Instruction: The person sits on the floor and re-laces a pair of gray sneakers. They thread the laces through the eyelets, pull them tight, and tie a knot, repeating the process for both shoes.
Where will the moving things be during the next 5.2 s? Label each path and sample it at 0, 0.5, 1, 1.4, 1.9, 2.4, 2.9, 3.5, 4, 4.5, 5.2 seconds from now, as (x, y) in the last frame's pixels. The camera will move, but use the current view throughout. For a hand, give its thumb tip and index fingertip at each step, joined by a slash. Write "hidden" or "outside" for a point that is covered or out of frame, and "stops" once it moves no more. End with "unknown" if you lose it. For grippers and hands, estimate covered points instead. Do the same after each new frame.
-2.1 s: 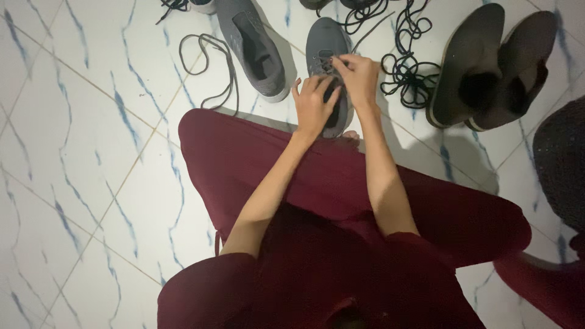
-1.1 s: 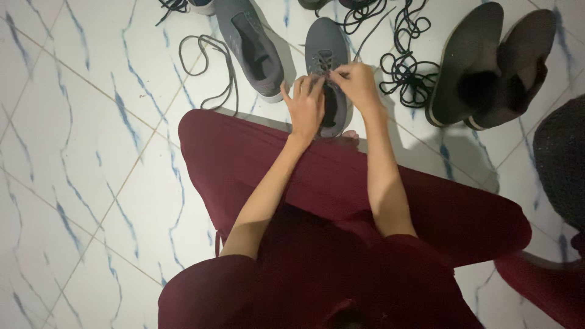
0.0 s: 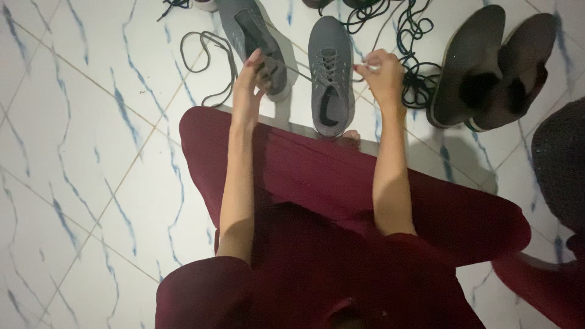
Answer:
gray sneaker: (331, 76) (331, 76) (331, 76) (331, 76) (331, 76) (331, 76) (331, 76) (331, 76) (329, 69) (332, 59) (333, 60)
gray shoelace: (330, 75) (329, 71) (325, 67) (331, 69) (332, 62) (330, 68) (327, 71) (327, 64) (329, 54) (335, 53) (334, 57)
left hand: (249, 71)/(257, 61) (325, 84)/(323, 79) (322, 77)/(325, 80) (318, 76)/(322, 75) (321, 76)/(329, 71) (324, 79)/(324, 75) (297, 81)/(303, 93) (304, 72)/(303, 54) (303, 48)/(311, 41) (295, 49)/(298, 35) (323, 72)/(325, 62)
right hand: (358, 64)/(369, 56) (340, 68)/(339, 74) (341, 65)/(337, 69) (353, 56)/(347, 59) (341, 57)/(341, 57) (339, 76)/(334, 73) (350, 69)/(348, 65) (353, 63)/(351, 60) (348, 57)/(346, 48) (355, 55)/(364, 40) (343, 62)/(338, 60)

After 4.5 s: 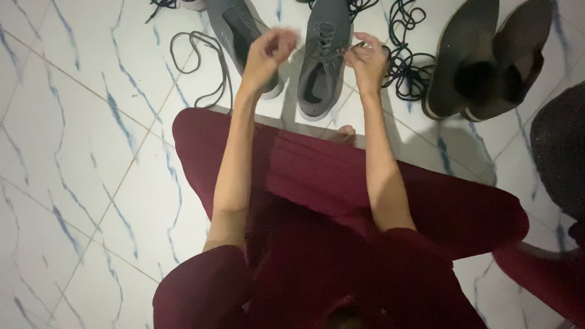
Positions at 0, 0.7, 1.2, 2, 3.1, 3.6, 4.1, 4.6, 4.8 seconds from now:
gray sneaker: (324, 57) (325, 58) (328, 67) (329, 67) (329, 67) (329, 67) (329, 67) (331, 58) (352, 49)
gray sneaker: (239, 38) (239, 38) (239, 38) (239, 38) (239, 38) (239, 38) (239, 38) (246, 39) (265, 45)
gray shoelace: (328, 50) (325, 53) (329, 49) (329, 63) (330, 64) (330, 68) (329, 68) (389, 36) (389, 36)
left hand: (287, 48)/(288, 34) (316, 70)/(317, 60) (327, 66)/(330, 58) (329, 76)/(317, 73) (325, 79)/(324, 73) (312, 82)/(306, 77) (308, 84)/(303, 80) (279, 88)/(271, 71) (290, 103)/(287, 84)
right hand: (348, 52)/(357, 37) (336, 60)/(331, 57) (336, 55)/(336, 51) (335, 73)/(332, 68) (339, 67)/(334, 77) (355, 71)/(351, 65) (364, 62)/(364, 54) (340, 78)/(348, 61) (372, 61)/(375, 43)

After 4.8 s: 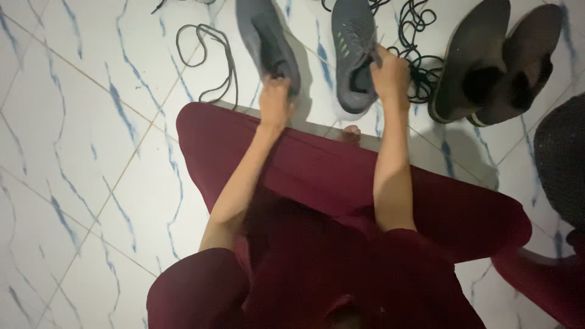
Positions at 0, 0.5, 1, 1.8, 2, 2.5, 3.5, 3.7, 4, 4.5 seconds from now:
gray sneaker: (355, 51) (390, 50) stops
gray sneaker: (269, 44) (322, 69) (318, 70) (307, 79) stops
gray shoelace: (208, 60) (208, 60) (204, 56) (303, 64) (305, 64) (298, 53) (289, 68) (292, 82) (303, 94) (318, 86)
left hand: (291, 104)/(288, 84) (316, 112)/(312, 104) (236, 68)/(219, 59) (291, 62)/(295, 67) (286, 60)/(291, 65) (225, 44)/(233, 56) (204, 62)/(198, 47) (279, 63)/(302, 74) (276, 46)/(289, 58) (328, 87)/(329, 97)
right hand: (374, 64)/(377, 47) (401, 70)/(425, 39) (326, 87)/(337, 56) (329, 64)/(327, 53) (328, 59)/(327, 52) (371, 41)/(359, 48) (396, 34)/(387, 24) (312, 87)/(304, 88) (335, 102)/(334, 105) (324, 74)/(323, 72)

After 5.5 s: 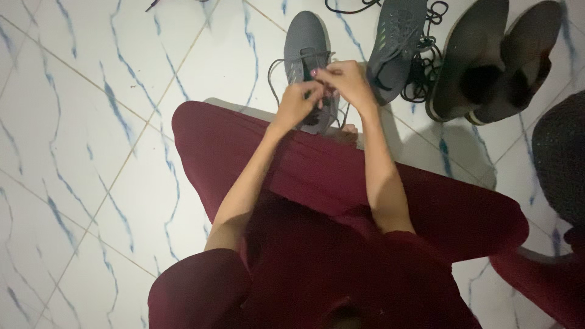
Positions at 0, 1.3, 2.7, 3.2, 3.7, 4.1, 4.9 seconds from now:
gray shoelace: (320, 82) (322, 88) (315, 89) (316, 90) (315, 93) (299, 84) (310, 76)
left hand: (320, 91)/(324, 92) (304, 78)/(311, 73) (312, 58)/(309, 51) (316, 61)/(311, 51) (306, 65)/(305, 50) (276, 53)/(281, 48) (310, 50)/(307, 42)
right hand: (320, 68)/(322, 74) (340, 50)/(335, 44) (333, 50)/(331, 47) (327, 53)/(327, 48) (317, 61)/(322, 45) (317, 66)/(311, 47) (315, 61)/(308, 36)

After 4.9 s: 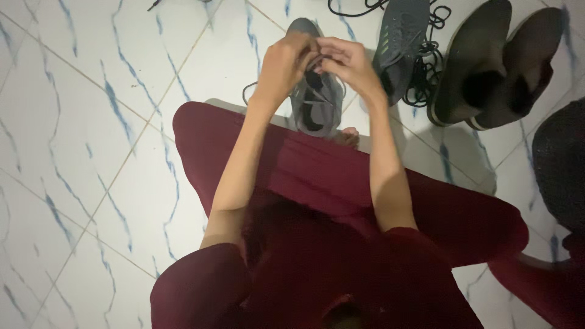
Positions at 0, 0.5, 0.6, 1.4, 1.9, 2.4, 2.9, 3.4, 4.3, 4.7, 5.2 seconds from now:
gray shoelace: (314, 78) (334, 77) (335, 71) (292, 88) (290, 88) (290, 87) (284, 96) (280, 90) (277, 82) (303, 76) (349, 55)
left hand: (315, 53)/(312, 45) (302, 42)/(292, 39) (306, 55)/(290, 51) (291, 72)/(294, 69) (286, 76)/(295, 71) (289, 74)/(296, 71) (288, 68)/(290, 67) (282, 50)/(283, 49) unknown
right hand: (319, 64)/(313, 38) (400, 14)/outside (431, 11)/outside (308, 63)/(311, 54) (309, 61)/(315, 54) (310, 62)/(316, 54) (310, 63)/(315, 56) (314, 68)/(317, 46) (315, 120)/(317, 111) (425, 23)/(414, 16) (507, 12)/(490, 35)

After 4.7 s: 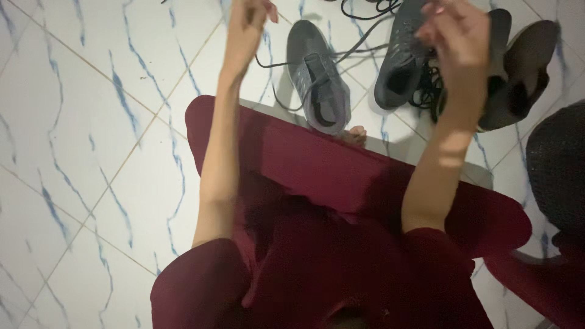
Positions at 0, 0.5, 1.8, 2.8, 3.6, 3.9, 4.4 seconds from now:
gray sneaker: (317, 77) (316, 77) (324, 75) (324, 64) (318, 106) stops
gray shoelace: (315, 69) (361, 48) (343, 31) (285, 33) (291, 70) (303, 34) (324, 30)
left hand: (267, 6)/(276, 5) (319, 73)/(313, 48) (325, 25)/(345, 14) outside outside outside outside
right hand: (436, 18)/(425, 12) (513, 8)/(496, 29) (342, 37)/(346, 15) (340, 69)/(349, 66) outside outside outside

